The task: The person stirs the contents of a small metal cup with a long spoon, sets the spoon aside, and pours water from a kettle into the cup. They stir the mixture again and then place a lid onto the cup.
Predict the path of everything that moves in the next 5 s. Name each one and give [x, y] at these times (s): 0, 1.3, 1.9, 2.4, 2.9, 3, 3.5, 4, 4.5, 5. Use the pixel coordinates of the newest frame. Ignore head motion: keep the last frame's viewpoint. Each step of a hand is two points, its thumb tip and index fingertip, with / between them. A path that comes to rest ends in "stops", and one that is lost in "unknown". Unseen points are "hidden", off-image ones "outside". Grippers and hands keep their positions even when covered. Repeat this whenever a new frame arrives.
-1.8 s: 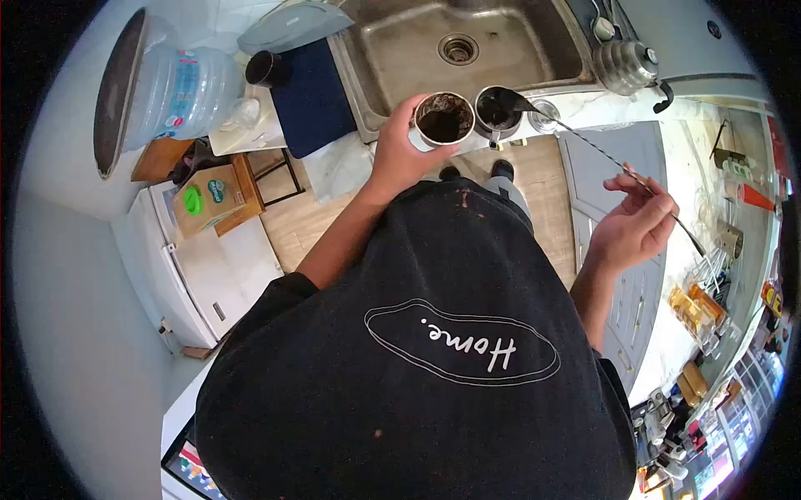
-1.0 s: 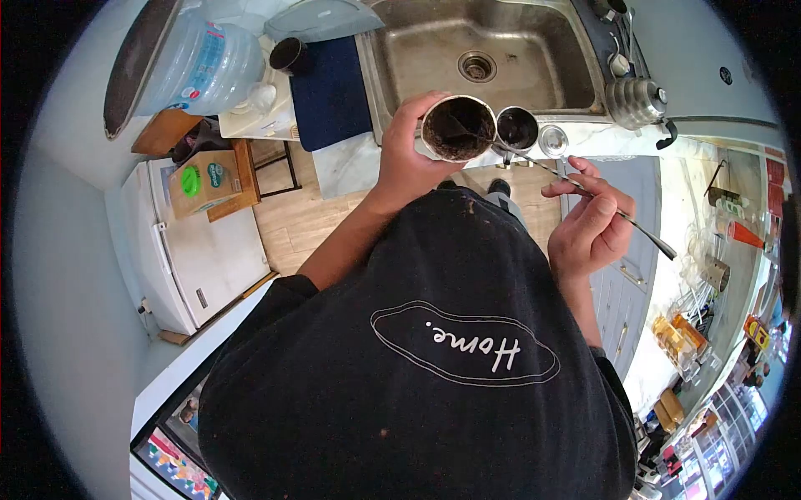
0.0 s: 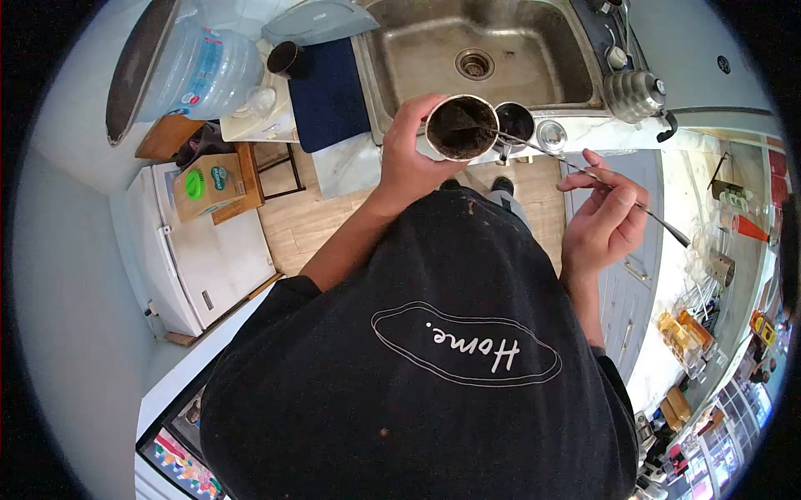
white paper cup of coffee grounds: [459, 129] [447, 136] [446, 132] [491, 106] [634, 68] [651, 63] [643, 28] [627, 28] [622, 28] [619, 28]
long twisted bar spoon: [573, 166] [604, 169] [597, 170] [635, 149] [730, 117] [739, 109] [696, 42] [673, 28] [662, 28] [661, 28]
left hand: [469, 153]/[445, 100] [460, 163]/[436, 112] [458, 159]/[435, 110] [495, 143]/[490, 75] [634, 95]/[641, 41] [651, 85]/[658, 39] [648, 44]/[645, 15] [628, 41]/[627, 14] [622, 45]/[618, 12] [631, 39]/[616, 4]
right hand: [627, 187]/[603, 171] [655, 204]/[638, 188] [638, 201]/[619, 182] [716, 221]/[696, 197] [748, 122]/[733, 113] [752, 113]/[738, 106] [700, 44]/[692, 39] [676, 25]/[667, 24] [662, 24]/[656, 25] [662, 38]/[658, 40]

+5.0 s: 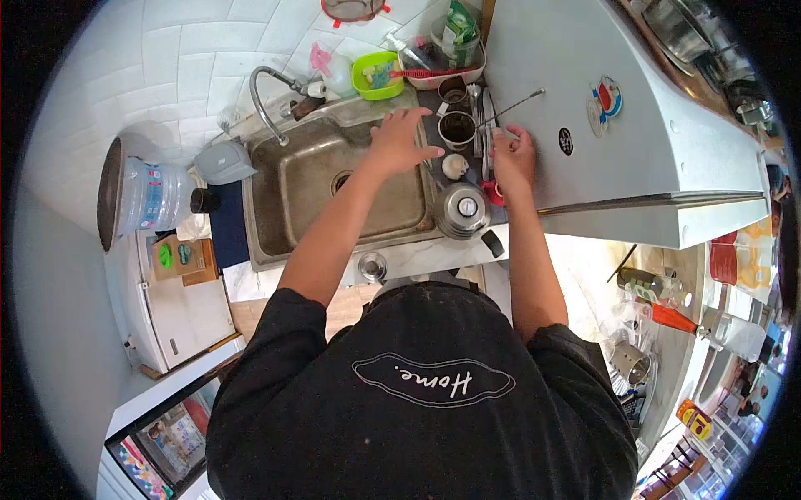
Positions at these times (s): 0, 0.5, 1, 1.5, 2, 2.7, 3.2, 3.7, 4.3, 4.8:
steel gooseneck kettle: [463, 210] [463, 210] [461, 219] [427, 284] [375, 339] [351, 349] [353, 352] [352, 354] [358, 356] [346, 353]
left hand: [438, 154]/[426, 112] [404, 239]/[386, 214] [397, 275]/[383, 254] [355, 319]/[350, 287] [299, 348]/[295, 320] [299, 324]/[295, 298] [301, 322]/[299, 295] [302, 316]/[302, 295] [299, 307]/[303, 293] [299, 303]/[304, 293]
right hand: [494, 129]/[502, 130] [482, 236]/[490, 238] [484, 238]/[488, 253] [453, 310]/[461, 328] [393, 358]/[401, 375] [359, 364]/[372, 383] [363, 367]/[373, 388] [363, 370]/[374, 390] [366, 372]/[378, 389] [354, 370]/[367, 385]

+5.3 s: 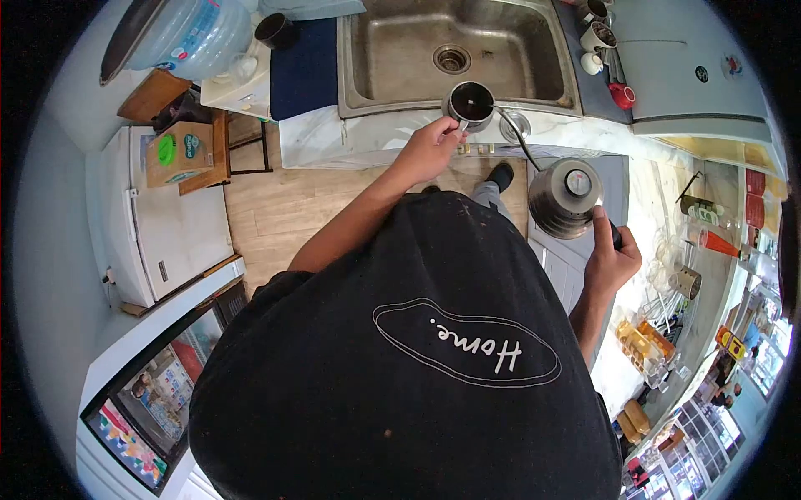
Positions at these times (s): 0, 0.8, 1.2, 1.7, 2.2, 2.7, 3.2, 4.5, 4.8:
steel gooseneck kettle: [564, 197] [568, 191] [571, 203] [570, 187] [584, 200] [587, 190] [594, 198] [592, 201] [597, 195]
right hand: [599, 209]/[596, 235] [603, 200]/[600, 231] [603, 213]/[601, 242] [608, 196]/[607, 231] [620, 210]/[618, 241] [627, 200]/[626, 233] [633, 208]/[629, 234] [635, 212]/[631, 240] [641, 204]/[638, 239]

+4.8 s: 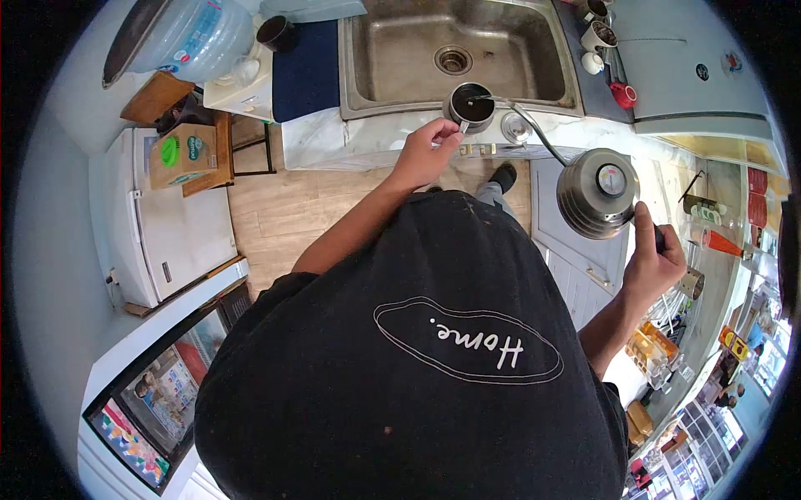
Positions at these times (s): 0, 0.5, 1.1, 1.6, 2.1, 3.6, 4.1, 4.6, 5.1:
steel gooseneck kettle: [598, 194] [603, 206] [602, 194] [597, 205] [593, 190] [594, 127] [612, 96] stops
left hand: [460, 138]/[456, 133] [461, 137]/[458, 133] [460, 138]/[457, 132] [461, 138]/[458, 134] [460, 137]/[458, 132] [459, 107]/[444, 82] [591, 95]/[575, 69] [605, 101]/[596, 79] [620, 96]/[609, 78]
right hand: [642, 202]/[640, 238] [646, 218]/[642, 247] [646, 205]/[642, 235] [641, 216]/[638, 245] [637, 198]/[634, 231] [631, 140]/[627, 159] [642, 108]/[640, 124] [638, 106]/[634, 118] [643, 104]/[639, 112]

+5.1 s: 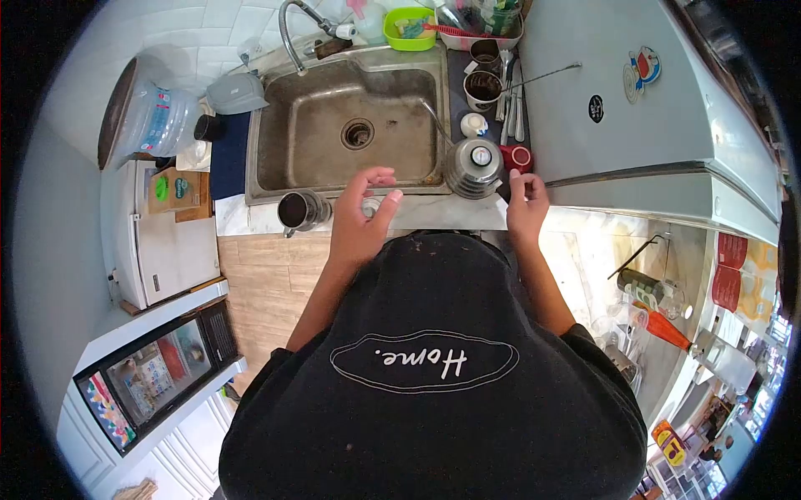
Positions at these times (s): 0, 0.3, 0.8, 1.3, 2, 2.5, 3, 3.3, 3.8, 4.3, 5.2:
long twisted bar spoon: [532, 80] [532, 80] [532, 84] [534, 89] [513, 143] [361, 204] [299, 256] [294, 255] [298, 251] [300, 253] [299, 257]
left hand: [396, 194]/[389, 172] [400, 195]/[393, 174] [393, 203]/[385, 183] [390, 209]/[384, 189] [360, 226]/[354, 207] [277, 242]/[274, 225] [272, 247]/[271, 230] [283, 239]/[281, 226] [289, 237]/[292, 231] stops
right hand: [514, 173]/[514, 183] [521, 127]/[532, 128] [522, 77]/[527, 80] [530, 83]/[526, 82] [540, 153]/[522, 143] [388, 211]/[374, 205] [305, 259]/[304, 249] [295, 254]/[294, 246] [301, 252]/[300, 242] [305, 255]/[304, 247] [306, 260]/[301, 252]

